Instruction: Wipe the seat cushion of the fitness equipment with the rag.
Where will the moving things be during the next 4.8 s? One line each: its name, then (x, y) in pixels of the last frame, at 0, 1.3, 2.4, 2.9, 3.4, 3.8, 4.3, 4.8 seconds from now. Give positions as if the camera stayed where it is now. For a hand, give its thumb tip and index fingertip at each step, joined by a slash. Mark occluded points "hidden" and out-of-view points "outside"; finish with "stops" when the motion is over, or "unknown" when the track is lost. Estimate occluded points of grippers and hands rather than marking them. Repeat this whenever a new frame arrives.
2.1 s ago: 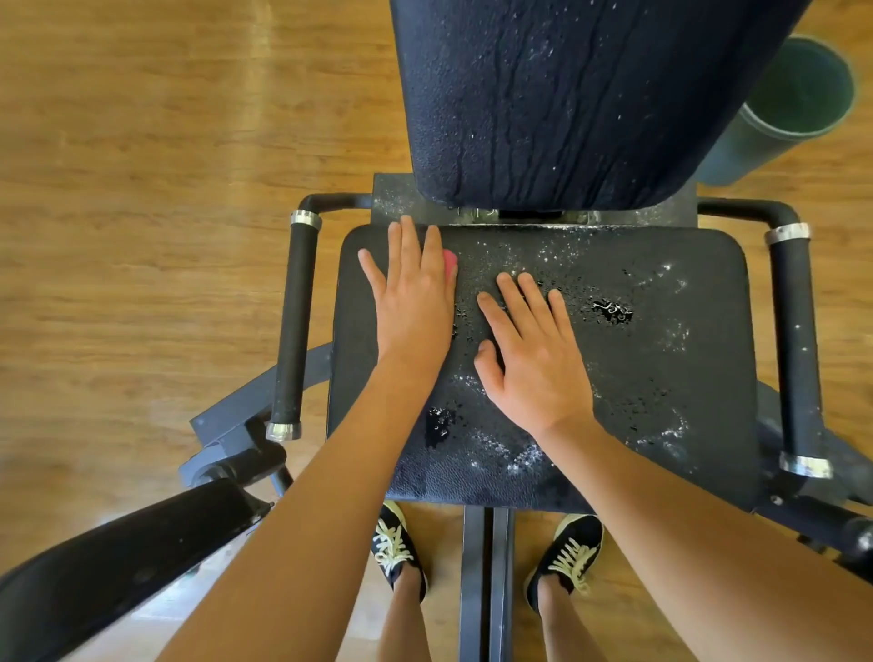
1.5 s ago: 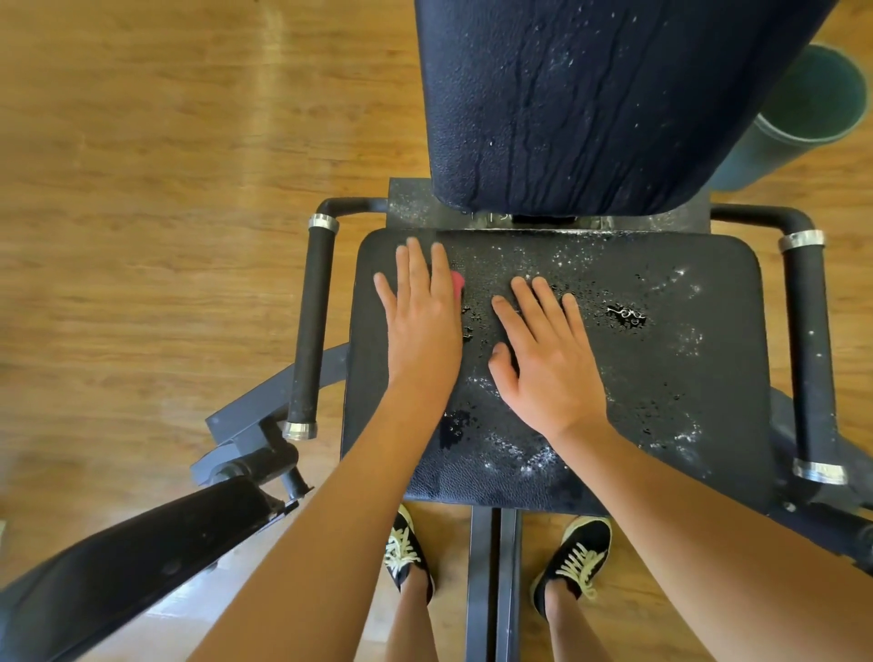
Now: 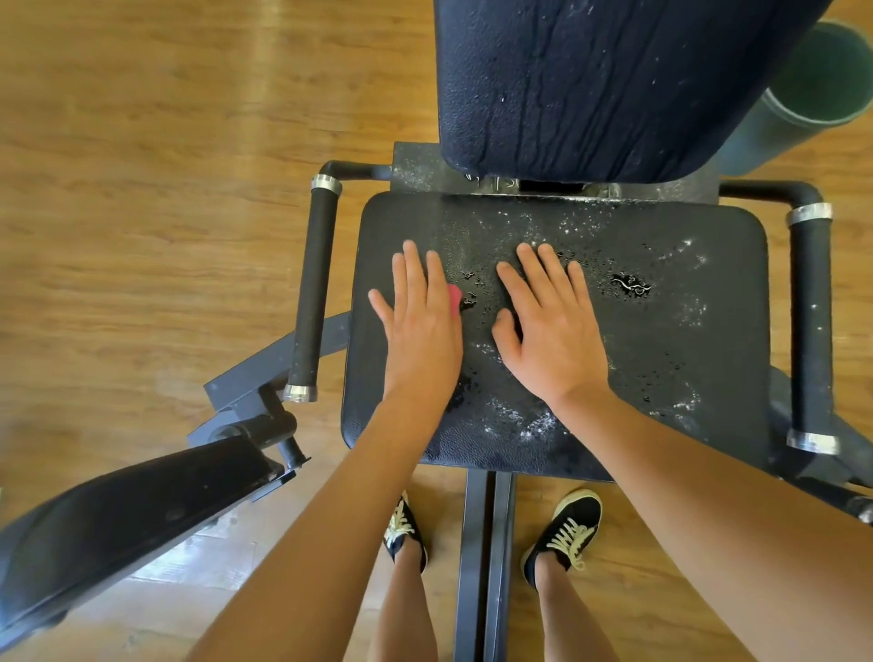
small pink rag: (454, 296) (452, 346) (469, 203) (472, 227) (474, 213) (473, 273) (475, 243) (475, 300)
left hand: (447, 299)/(427, 260) (439, 353)/(420, 304) (463, 200)/(439, 173) (460, 232)/(448, 204) (468, 211)/(448, 183) (457, 286)/(445, 238) (465, 239)/(442, 204) (460, 307)/(445, 261)

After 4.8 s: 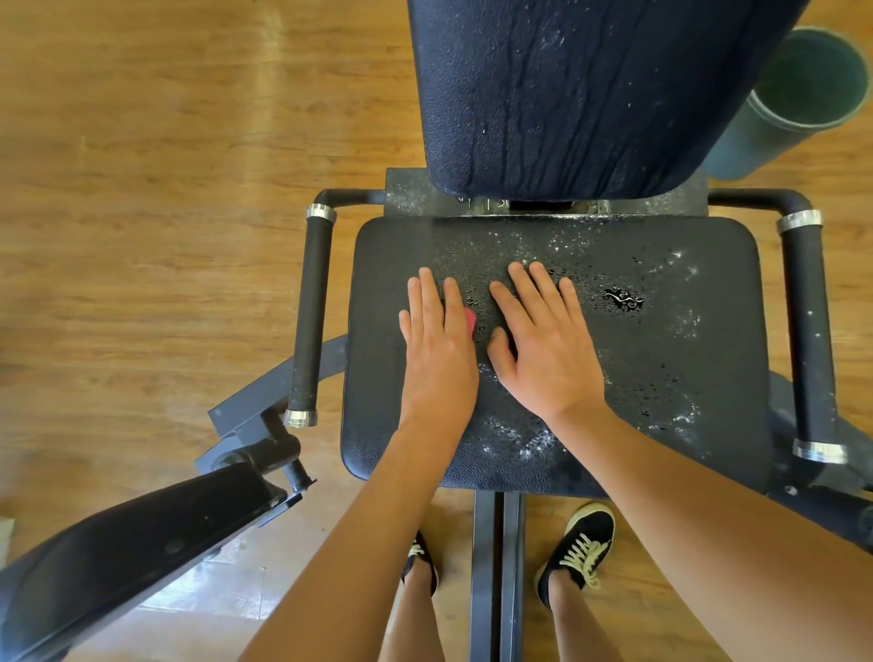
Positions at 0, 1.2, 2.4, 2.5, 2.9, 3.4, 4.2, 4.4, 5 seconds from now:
small pink rag: (469, 319) (461, 336) (461, 347) (459, 356) (461, 308) (457, 365) (457, 409) (459, 393) (458, 452)
left hand: (455, 327)/(438, 282) (451, 336)/(434, 299) (449, 358)/(437, 310) (448, 363)/(433, 315) (453, 304)/(436, 270) (448, 366)/(432, 323) (444, 419)/(434, 373) (452, 393)/(438, 352) (449, 457)/(438, 409)
right hand: (504, 324)/(503, 282) (501, 320)/(504, 281) (574, 327)/(584, 280) stops

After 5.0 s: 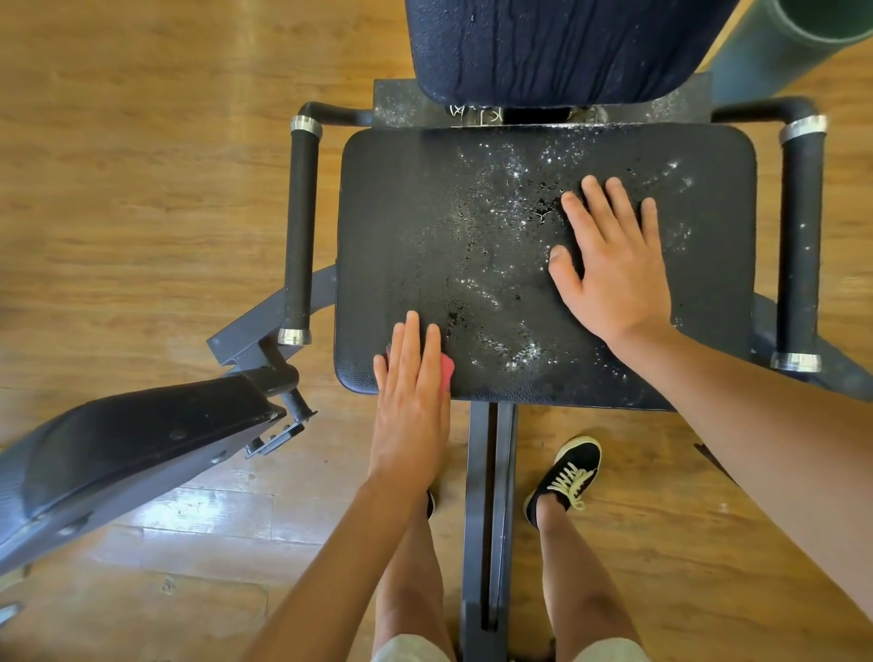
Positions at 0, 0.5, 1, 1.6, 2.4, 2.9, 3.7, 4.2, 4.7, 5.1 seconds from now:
small pink rag: (447, 367) (457, 248) (461, 216) (465, 179) (469, 158) (466, 180) hidden hidden hidden hidden
left hand: (439, 371)/(428, 326) (457, 245)/(433, 202) (474, 162)/(451, 145) (477, 167)/(432, 132) (470, 143)/(459, 129) (462, 175)/(445, 142) (462, 192)/(443, 157) (462, 206)/(450, 170) (464, 196)/(446, 158) (468, 230)/(452, 201)

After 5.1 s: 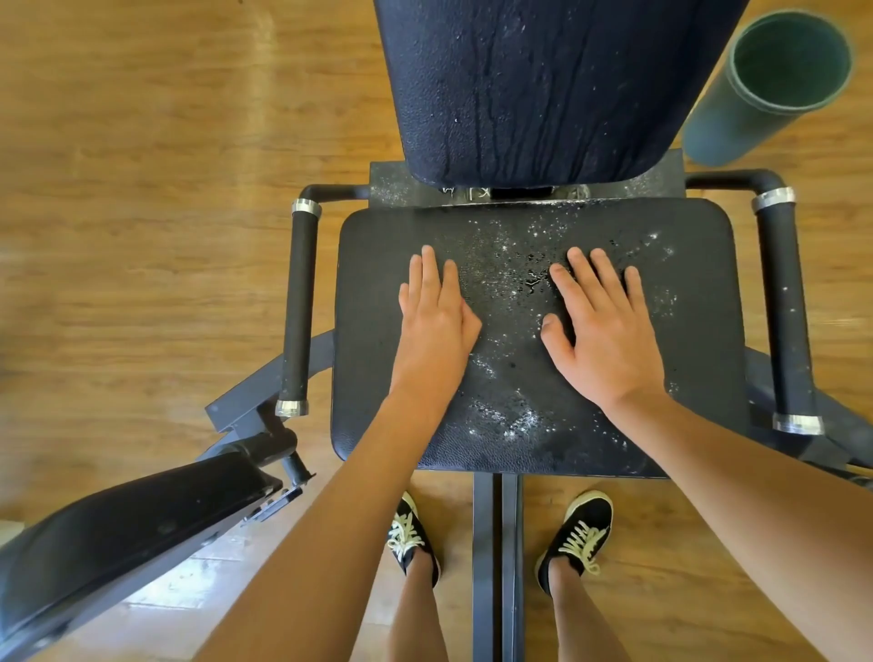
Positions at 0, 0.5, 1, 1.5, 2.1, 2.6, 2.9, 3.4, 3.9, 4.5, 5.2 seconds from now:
small pink rag: hidden hidden hidden hidden hidden (460, 401) (459, 403) hidden hidden (478, 241) (483, 235)
left hand: (460, 301)/(444, 272) (461, 285)/(440, 260) (451, 344)/(436, 308) (458, 315)/(441, 282) (466, 362)/(445, 325) (457, 394)/(442, 355) (460, 392)/(442, 353) (450, 399)/(440, 359) (460, 233)/(445, 213) (475, 229)/(469, 212) (477, 225)/(466, 211)

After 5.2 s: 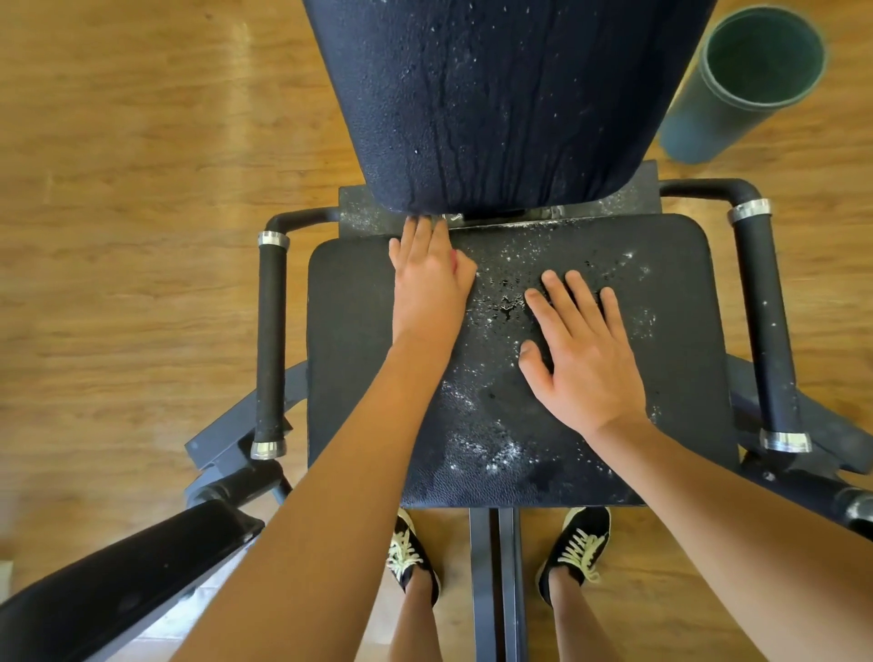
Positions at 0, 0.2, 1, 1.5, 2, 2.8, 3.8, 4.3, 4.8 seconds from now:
small pink rag: (456, 261) (455, 287) hidden hidden hidden hidden hidden hidden hidden
left hand: (448, 252)/(438, 236) (448, 285)/(440, 255) (446, 321)/(436, 283) (445, 286)/(429, 248) (440, 355)/(427, 316) (443, 352)/(429, 313) (442, 395)/(431, 354) (451, 388)/(437, 348) (446, 444)/(434, 405)

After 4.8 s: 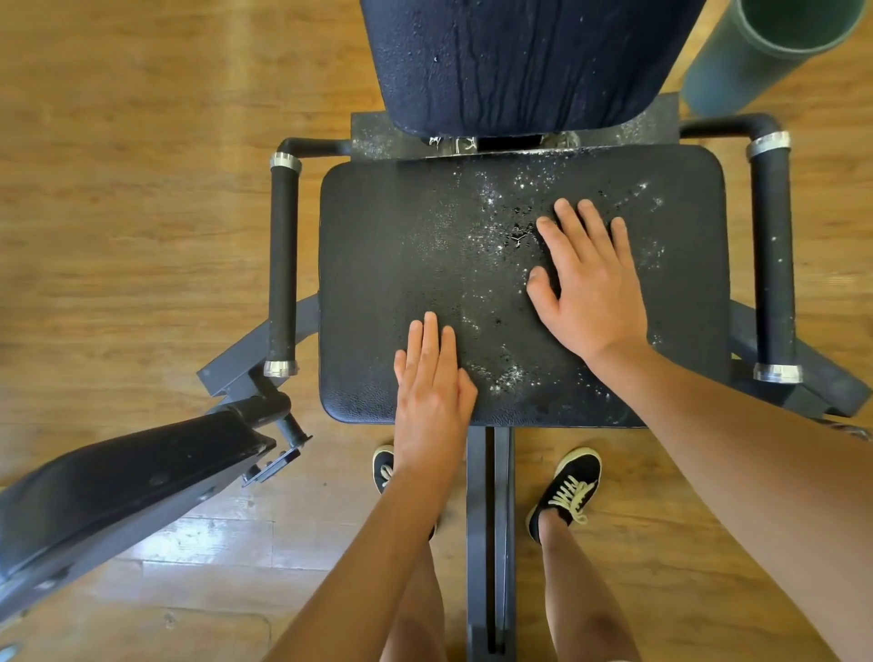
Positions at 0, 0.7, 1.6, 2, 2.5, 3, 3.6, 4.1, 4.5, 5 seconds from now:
small pink rag: hidden (461, 183) (474, 208) (471, 203) (469, 251) (474, 221) (470, 256) (473, 268) (481, 252) (473, 310)
left hand: (451, 366)/(441, 332) (460, 170)/(429, 157) (469, 202)/(453, 160) (465, 195)/(447, 153) (464, 242)/(449, 201) (467, 210)/(451, 168) (467, 248)/(446, 205) (467, 258)/(446, 220) (476, 243)/(459, 198) (473, 303)/(452, 259)

